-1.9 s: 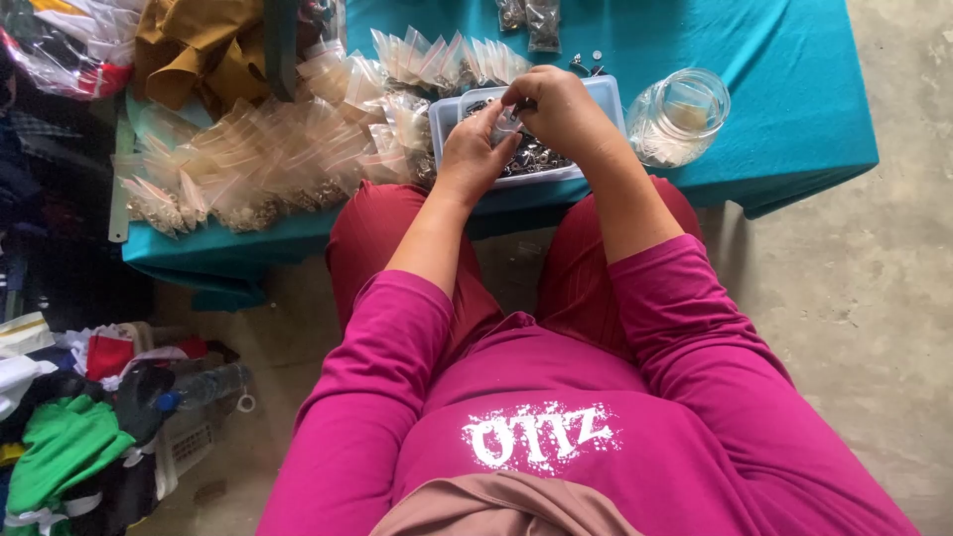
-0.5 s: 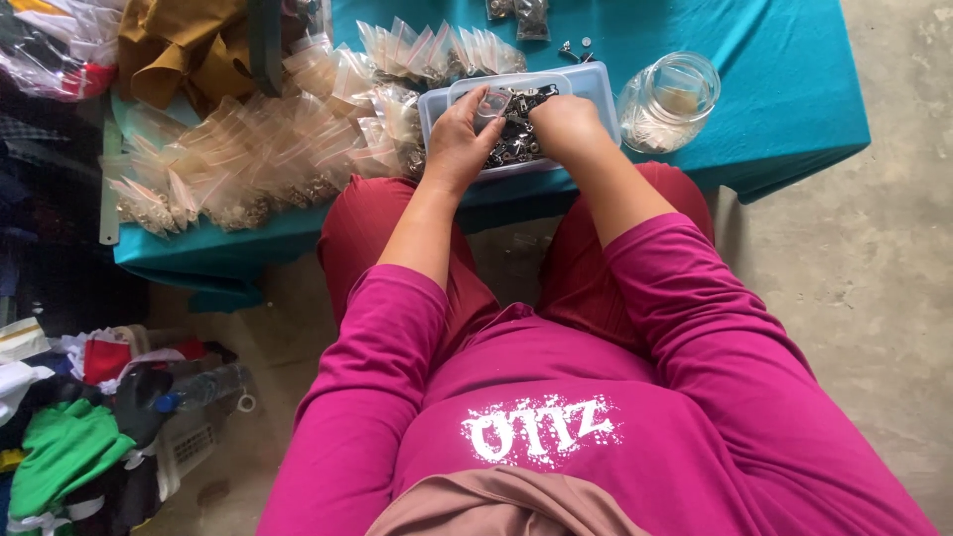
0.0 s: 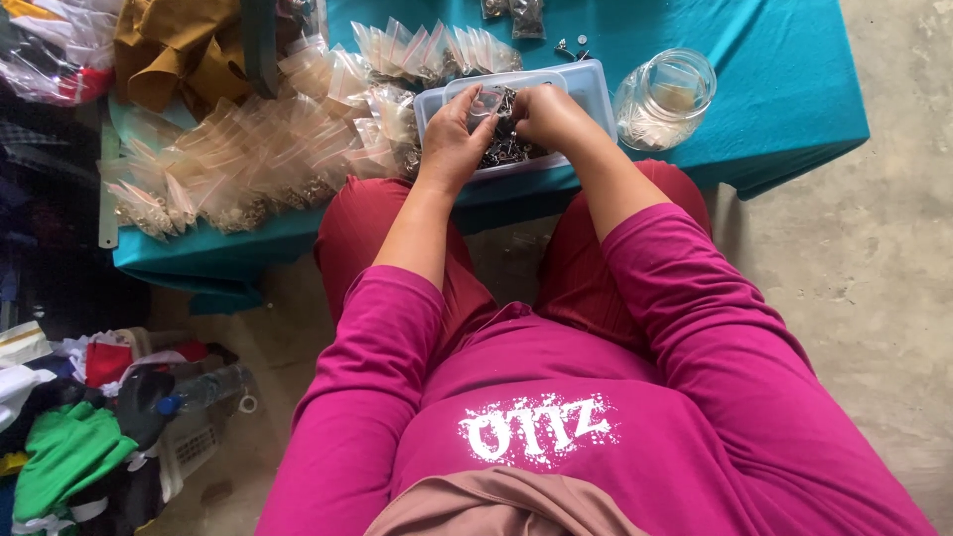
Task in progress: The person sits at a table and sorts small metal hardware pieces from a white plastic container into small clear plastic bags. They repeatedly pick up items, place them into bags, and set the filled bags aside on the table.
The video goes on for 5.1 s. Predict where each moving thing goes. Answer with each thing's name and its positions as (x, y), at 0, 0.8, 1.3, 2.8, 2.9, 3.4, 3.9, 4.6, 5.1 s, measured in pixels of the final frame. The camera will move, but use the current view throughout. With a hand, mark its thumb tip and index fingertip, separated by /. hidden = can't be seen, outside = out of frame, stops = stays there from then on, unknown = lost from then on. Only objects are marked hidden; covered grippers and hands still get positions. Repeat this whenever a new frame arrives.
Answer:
handful of small metal hardware pieces: hidden hidden hidden (534, 101) (541, 100) hidden hidden (561, 85) (553, 95)
right hand: (524, 125)/(513, 120) (523, 103)/(525, 100) (520, 107)/(512, 103) (531, 62)/(518, 81) (522, 68)/(527, 76) (521, 147)/(505, 142) (518, 113)/(519, 112) (555, 32)/(556, 59) (501, 133)/(498, 123)

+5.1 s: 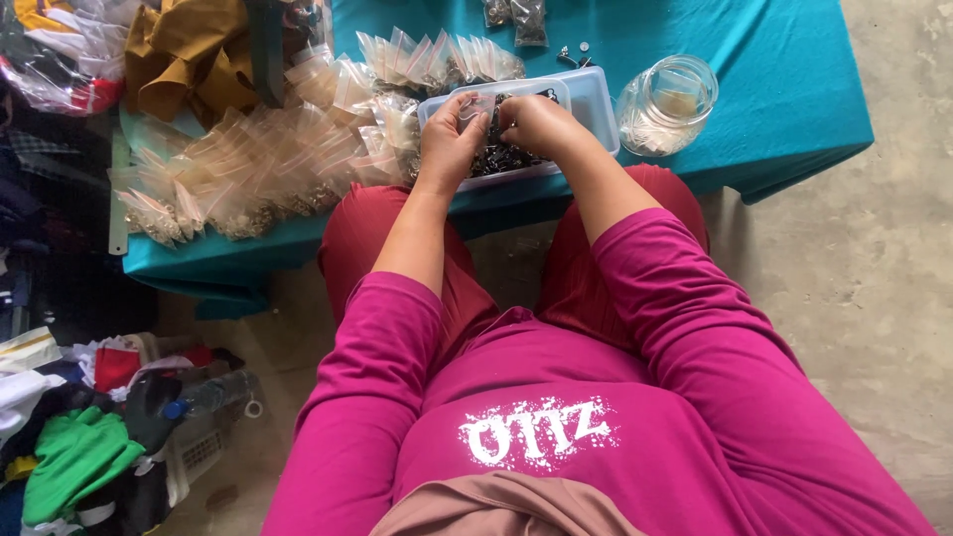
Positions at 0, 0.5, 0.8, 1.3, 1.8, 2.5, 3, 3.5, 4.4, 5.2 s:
handful of small metal hardware pieces: (556, 101) (548, 112) (539, 112) (531, 103) (519, 103) (527, 85) (521, 92) (516, 100) (534, 83) (477, 109)
right hand: (504, 138)/(501, 129) (518, 83)/(527, 96) (510, 80)/(516, 89) (511, 81)/(513, 66) (491, 76)/(490, 74) (515, 48)/(519, 41) (498, 89)/(484, 84) (499, 78)/(492, 65) (553, 60)/(540, 60) (478, 97)/(472, 90)

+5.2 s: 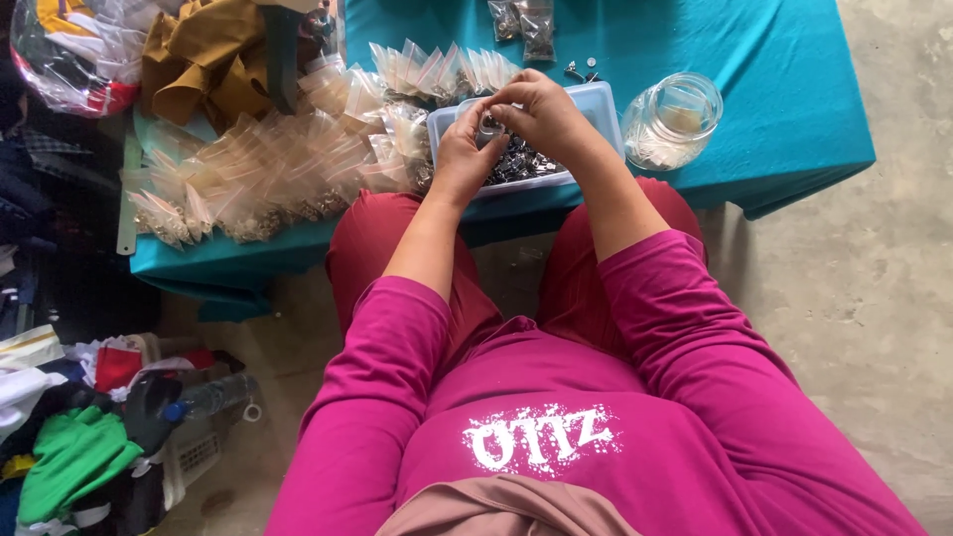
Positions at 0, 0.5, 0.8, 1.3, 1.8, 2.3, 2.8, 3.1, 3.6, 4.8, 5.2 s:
small clear zip bag: (490, 124) (491, 118) (495, 123) (491, 120) (540, 31) (553, 14) (546, 26) (551, 40) stops
small clear zip bag: hidden hidden hidden hidden hidden hidden hidden hidden hidden (663, 100) (513, 114)
left hand: (506, 138)/(495, 97) (510, 147)/(475, 88) (504, 151)/(506, 100) (515, 139)/(509, 128) (498, 134)/(486, 98) (504, 126)/(502, 98) (504, 128)/(503, 101) (493, 127)/(493, 100) (498, 137)/(497, 110) (500, 135)/(494, 108) (521, 148)/(496, 100)
right hand: (491, 110)/(485, 104) (499, 108)/(497, 104) (494, 99)/(499, 71) (505, 90)/(512, 93) (556, 11)/(560, 21) outside/(571, 2) (566, 29)/outside (574, 3)/outside (661, 119)/(653, 116) (662, 69)/(660, 80) (537, 79)/(525, 91)

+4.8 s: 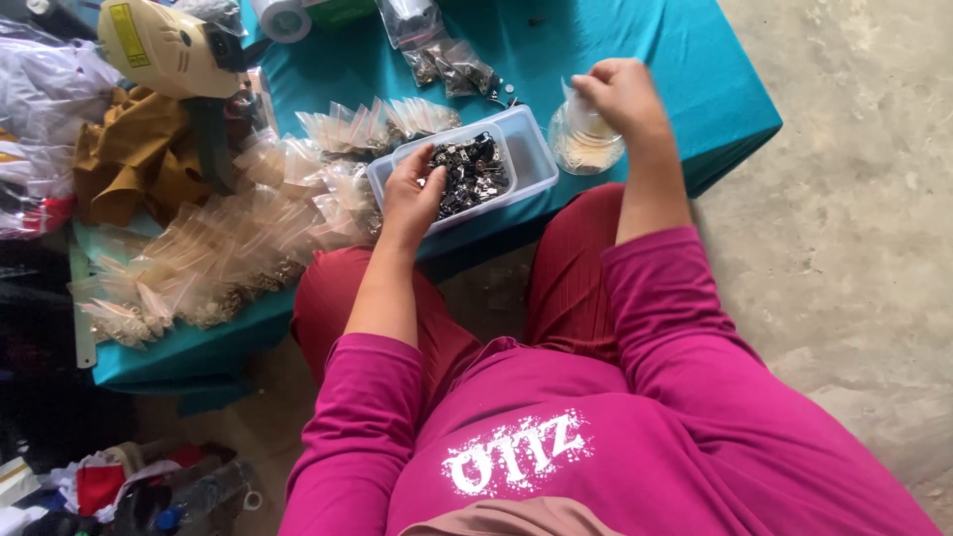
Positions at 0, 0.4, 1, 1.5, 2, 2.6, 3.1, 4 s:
small clear zip bag: (582, 107) (450, 146) (429, 173) (428, 163) (424, 185) (435, 183) (423, 173) (444, 196)
left hand: (442, 169)/(431, 144) (463, 176)/(430, 138) (421, 165)/(413, 169) (434, 172)/(421, 181) (428, 168)/(415, 178) (433, 173)/(425, 178) (426, 168)/(420, 174) (445, 165)/(467, 179)
right hand: (574, 81)/(575, 90) (463, 111)/(456, 124) (449, 129)/(443, 110) (433, 145)/(439, 147) (435, 165)/(421, 151) (443, 173)/(445, 164) (435, 167)/(424, 150) (459, 202)/(445, 206)

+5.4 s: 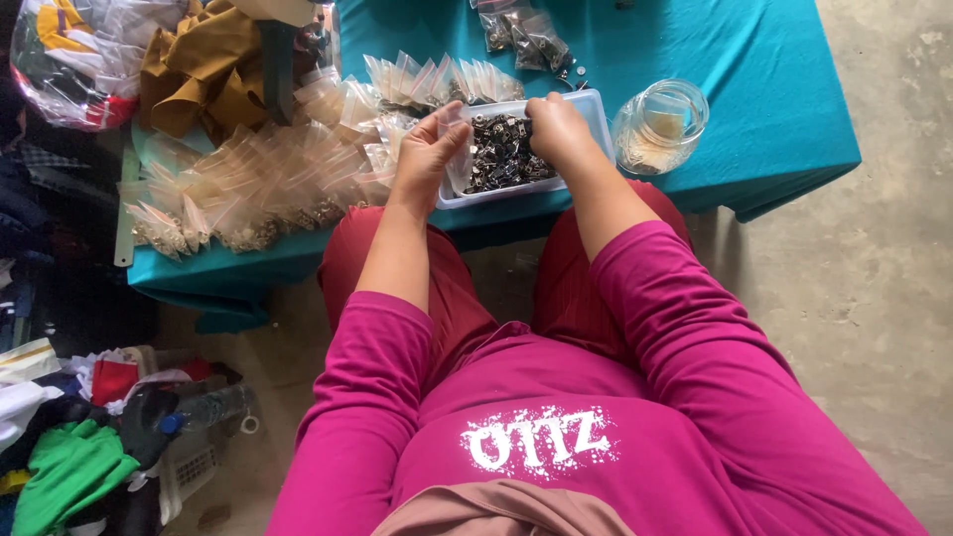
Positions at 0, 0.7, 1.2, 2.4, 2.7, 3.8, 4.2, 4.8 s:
small clear zip bag: (457, 146) (451, 145) (449, 138) (446, 139) (445, 127) (482, 131) stops
handful of small metal hardware pieces: hidden hidden (541, 136) hidden hidden (512, 147) (523, 138) hidden
left hand: (466, 128)/(459, 103) (431, 108)/(450, 95) (413, 102)/(444, 88) (434, 109)/(449, 105) (437, 108)/(432, 87) (491, 145)/(482, 92) (491, 145)/(478, 104) (507, 138)/(494, 105)
right hand: (545, 128)/(532, 115) (516, 144)/(511, 139) (522, 113)/(520, 116) (502, 125)/(504, 122) (489, 132)/(492, 133) (488, 125)/(494, 128) (500, 114)/(502, 110) (493, 112)/(487, 101)

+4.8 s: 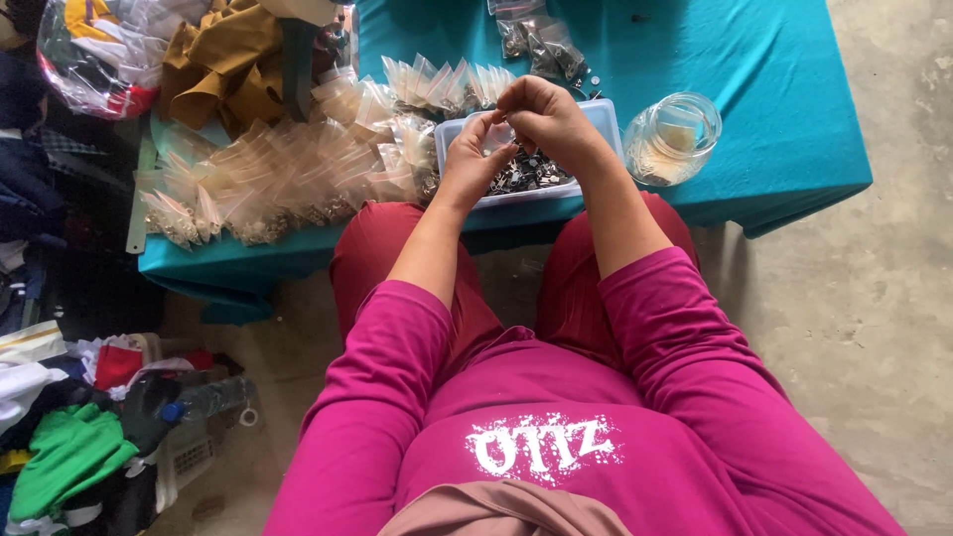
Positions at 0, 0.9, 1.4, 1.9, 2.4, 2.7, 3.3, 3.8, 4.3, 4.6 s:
small clear zip bag: (499, 137) (505, 135) (500, 139) (494, 132) (482, 129) (478, 125) (473, 123) stops
left hand: (519, 145)/(507, 112) (518, 151)/(512, 120) (516, 148)/(514, 123) (510, 139)/(502, 113) (498, 130)/(489, 108) (495, 125)/(482, 105) stops
right hand: (507, 120)/(502, 108) (528, 128)/(498, 111) (514, 123)/(496, 113) (563, 141)/(544, 140) (534, 155)/(530, 140) (520, 155)/(500, 154) (515, 153)/(513, 151) (518, 129)/(518, 121) (503, 134)/(506, 135) (555, 95)/(550, 101)

